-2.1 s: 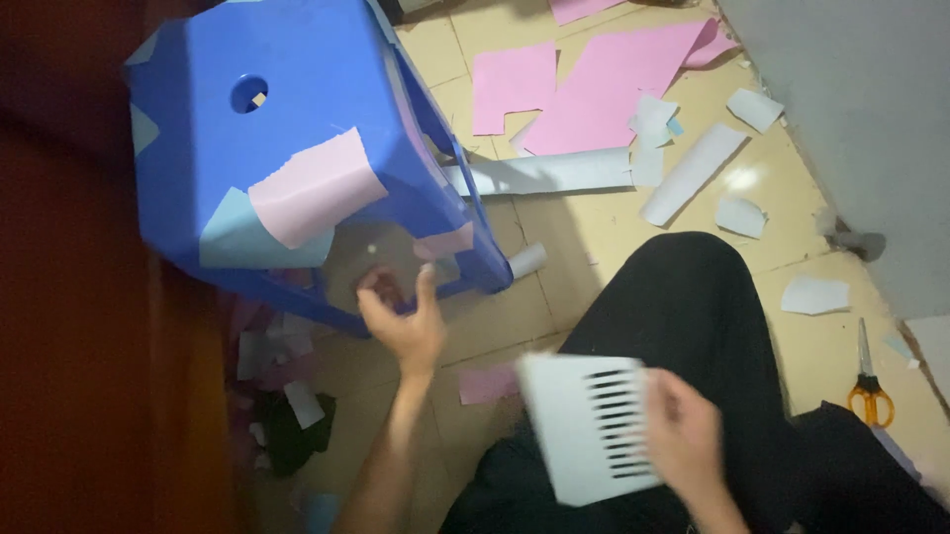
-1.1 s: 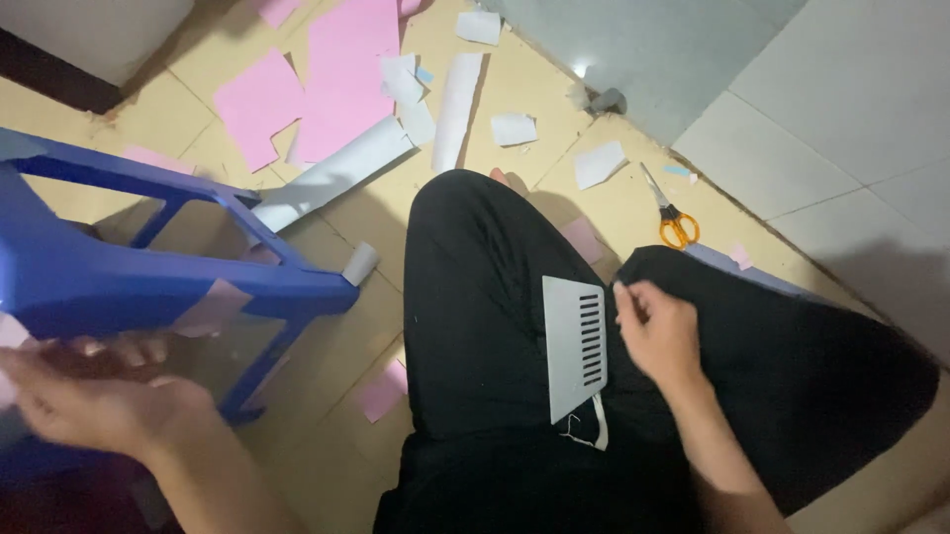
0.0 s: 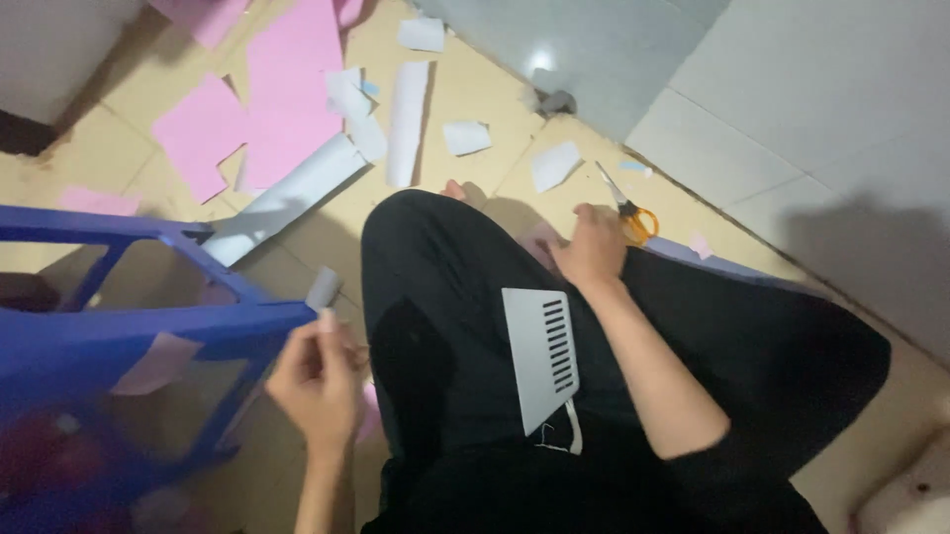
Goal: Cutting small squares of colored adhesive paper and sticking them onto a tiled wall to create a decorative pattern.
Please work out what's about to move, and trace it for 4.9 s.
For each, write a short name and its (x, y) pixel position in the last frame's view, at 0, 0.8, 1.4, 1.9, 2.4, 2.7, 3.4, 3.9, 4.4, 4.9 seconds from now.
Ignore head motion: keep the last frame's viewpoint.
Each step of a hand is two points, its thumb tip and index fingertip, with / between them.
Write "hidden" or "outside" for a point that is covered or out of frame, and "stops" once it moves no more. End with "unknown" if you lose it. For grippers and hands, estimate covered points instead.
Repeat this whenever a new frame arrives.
small pink adhesive paper square: (540, 242) (590, 229) (849, 101) (688, 244) (493, 319) (510, 304) outside outside outside outside
left hand: (330, 320)/(347, 330) (411, 313)/(422, 329) (813, 79)/(832, 64) (536, 312)/(548, 309) (142, 418)/(132, 414) (178, 421)/(189, 423) (786, 150)/(842, 8) (826, 127)/outside (783, 91)/outside (774, 84)/outside
right hand: (553, 235)/(578, 214) (591, 220)/(619, 200) (857, 134)/(889, 108) (695, 256)/(691, 238) (519, 285)/(524, 277) (538, 273)/(544, 264) outside/(930, 20) outside (691, 290)/(703, 298) (738, 122)/(856, 19)

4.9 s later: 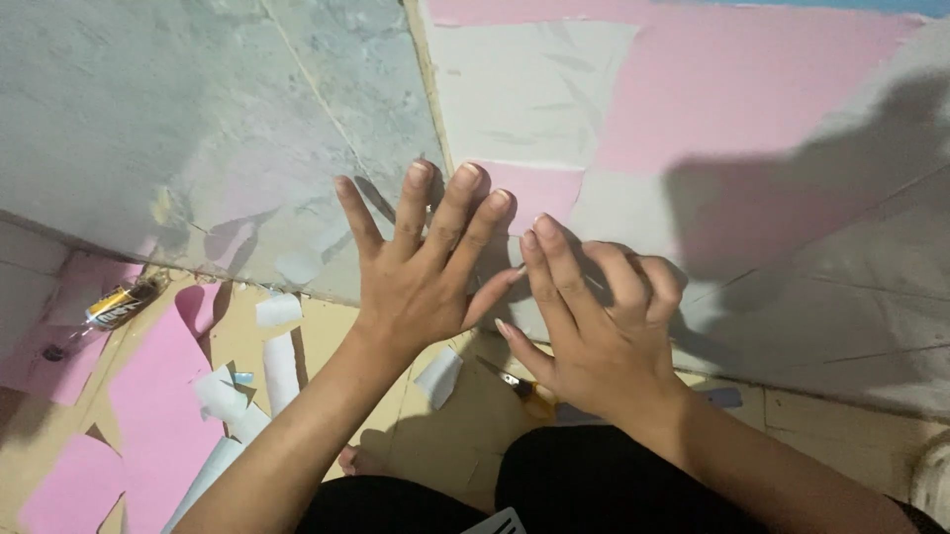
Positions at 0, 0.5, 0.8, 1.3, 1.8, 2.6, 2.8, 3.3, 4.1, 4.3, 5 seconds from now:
small pink adhesive paper square: (531, 196) (541, 193) (517, 185) (508, 210) outside outside outside outside outside outside outside
left hand: (523, 266)/(503, 193) (536, 264)/(516, 188) (519, 260)/(498, 177) (444, 276)/(484, 202) outside outside outside outside outside outside outside
right hand: (501, 316)/(531, 231) (522, 437)/(537, 374) (549, 360)/(581, 296) (497, 248)/(501, 254) outside outside outside outside outside outside outside

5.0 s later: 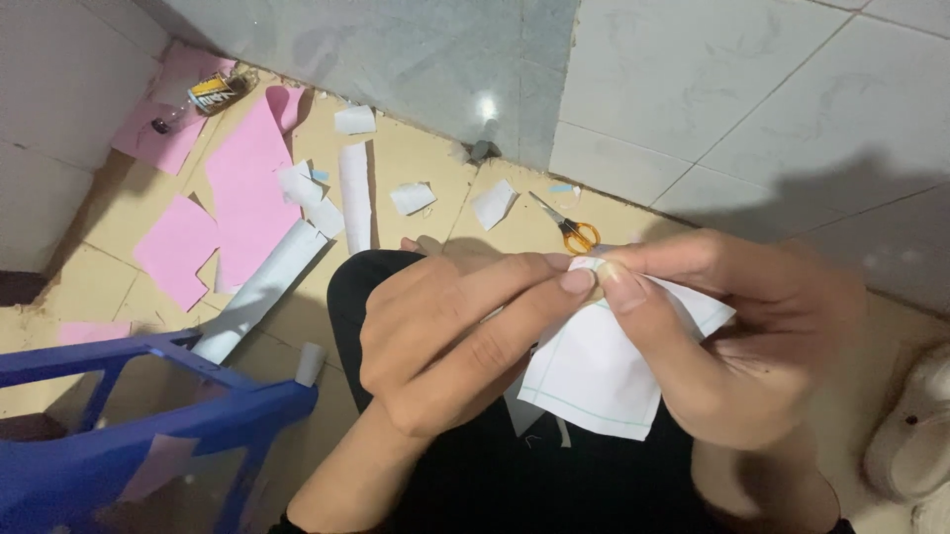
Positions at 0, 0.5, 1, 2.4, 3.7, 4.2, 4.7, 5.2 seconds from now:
small pink adhesive paper square: (612, 350) (612, 351) (602, 341) (583, 329) (564, 350) (580, 330) (546, 347) (503, 378)
left hand: (569, 297)/(577, 279) (561, 290)/(566, 276) (554, 279)/(562, 270) (557, 269)/(540, 260) (561, 293)/(532, 287) (550, 291)/(536, 286) (524, 311)/(505, 302) (524, 301)/(504, 300)
right hand: (616, 284)/(610, 264) (611, 284)/(614, 262) (603, 274)/(611, 253) (589, 274)/(601, 257) (568, 310)/(564, 313) (577, 290)/(556, 293) (549, 315)/(526, 327) (529, 307)/(531, 350)

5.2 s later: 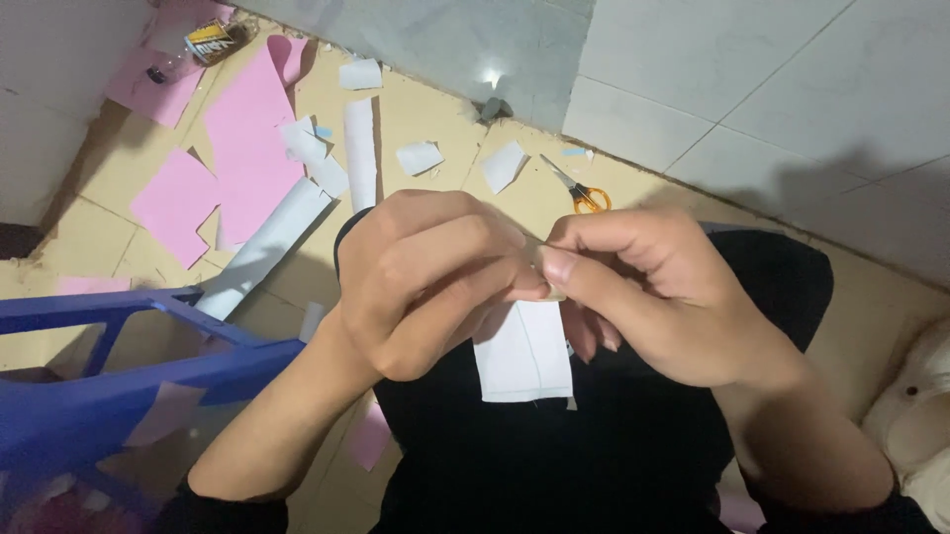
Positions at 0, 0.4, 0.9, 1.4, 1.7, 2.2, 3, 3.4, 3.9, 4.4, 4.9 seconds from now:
small pink adhesive paper square: (522, 341) (553, 311) (574, 230) (600, 222) (544, 305) (549, 255) (473, 311) (476, 300) (547, 225) (573, 247) (592, 245)
white backing paper square: hidden hidden (510, 317) (587, 262) (543, 262) (484, 262) (442, 337) (461, 305) (533, 243) (554, 253) (533, 253)
left hand: (547, 259)/(526, 257) (542, 274)/(520, 263) (451, 337)/(434, 340) (424, 366)/(416, 364) (522, 283)/(533, 302) (358, 307)/(388, 328) (429, 309)/(433, 340) (450, 285)/(462, 308) (317, 269)/(370, 278) (547, 244)/(538, 222) (493, 241)/(511, 236)
right hand: (552, 266)/(552, 313) (560, 256)/(562, 294) (615, 170)/(599, 216) (641, 182)/(623, 228) (562, 255)/(565, 282) (599, 207)/(595, 249) (481, 274)/(484, 319) (483, 262)/(491, 316) (582, 198)/(564, 197) (583, 224)/(584, 253) (639, 216)/(616, 222)

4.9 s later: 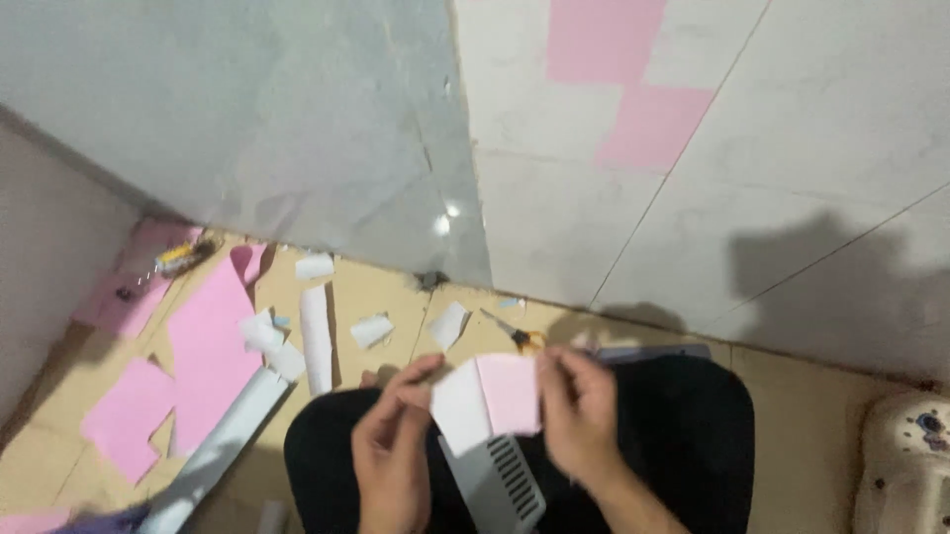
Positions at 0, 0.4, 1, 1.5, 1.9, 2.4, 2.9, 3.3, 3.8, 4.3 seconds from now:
small pink adhesive paper square: (511, 393) (563, 374) (549, 319) (598, 326) (562, 333) (514, 227) (514, 141) (517, 127) stops
white backing paper square: (460, 408) (320, 424) hidden hidden hidden hidden hidden hidden hidden hidden
left hand: (426, 401)/(440, 395) (272, 442)/(295, 413) (453, 405)/(424, 384) (582, 361)/(580, 355) (532, 324)/(533, 316) (489, 194)/(482, 188) (482, 113)/(481, 103) (484, 102)/(481, 92) stops
right hand: (543, 365)/(528, 371) (595, 338)/(584, 331) (576, 295)/(551, 317) (619, 314)/(594, 331) (635, 322)/(584, 342) (531, 225)/(541, 191) (539, 145)/(538, 159) (540, 131)/(541, 144) (544, 124)/(539, 144) (544, 120)/(537, 146)

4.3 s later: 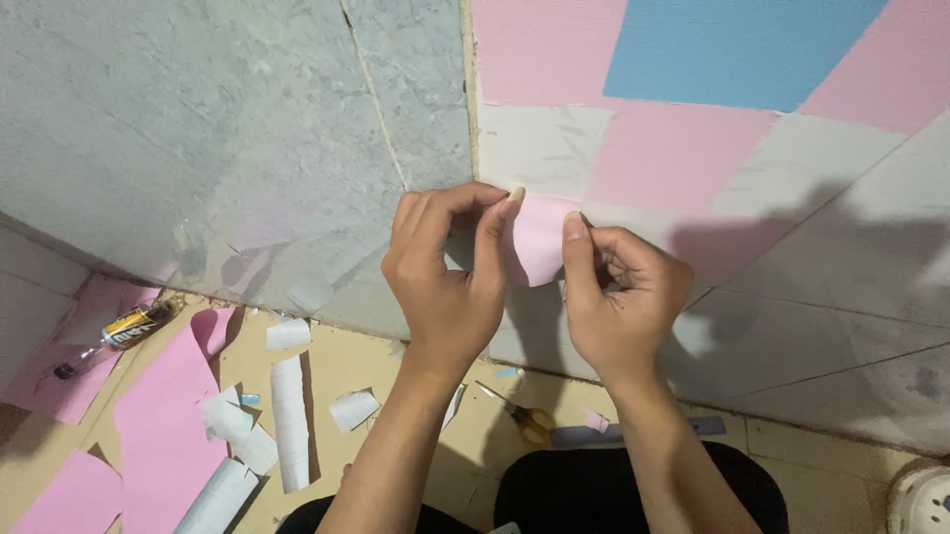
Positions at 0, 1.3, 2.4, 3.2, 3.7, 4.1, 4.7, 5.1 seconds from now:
small pink adhesive paper square: (543, 237) (528, 232) (525, 235) (523, 231) (525, 238) (522, 233) stops
left hand: (506, 205)/(501, 197) (486, 197)/(481, 197) (488, 199)/(482, 204) (484, 193)/(480, 199) (484, 193)/(480, 197) (483, 186)/(429, 200) (502, 190)/(406, 173) (490, 189)/(406, 179)
right hand: (571, 223)/(561, 252) (564, 205)/(549, 255) stops

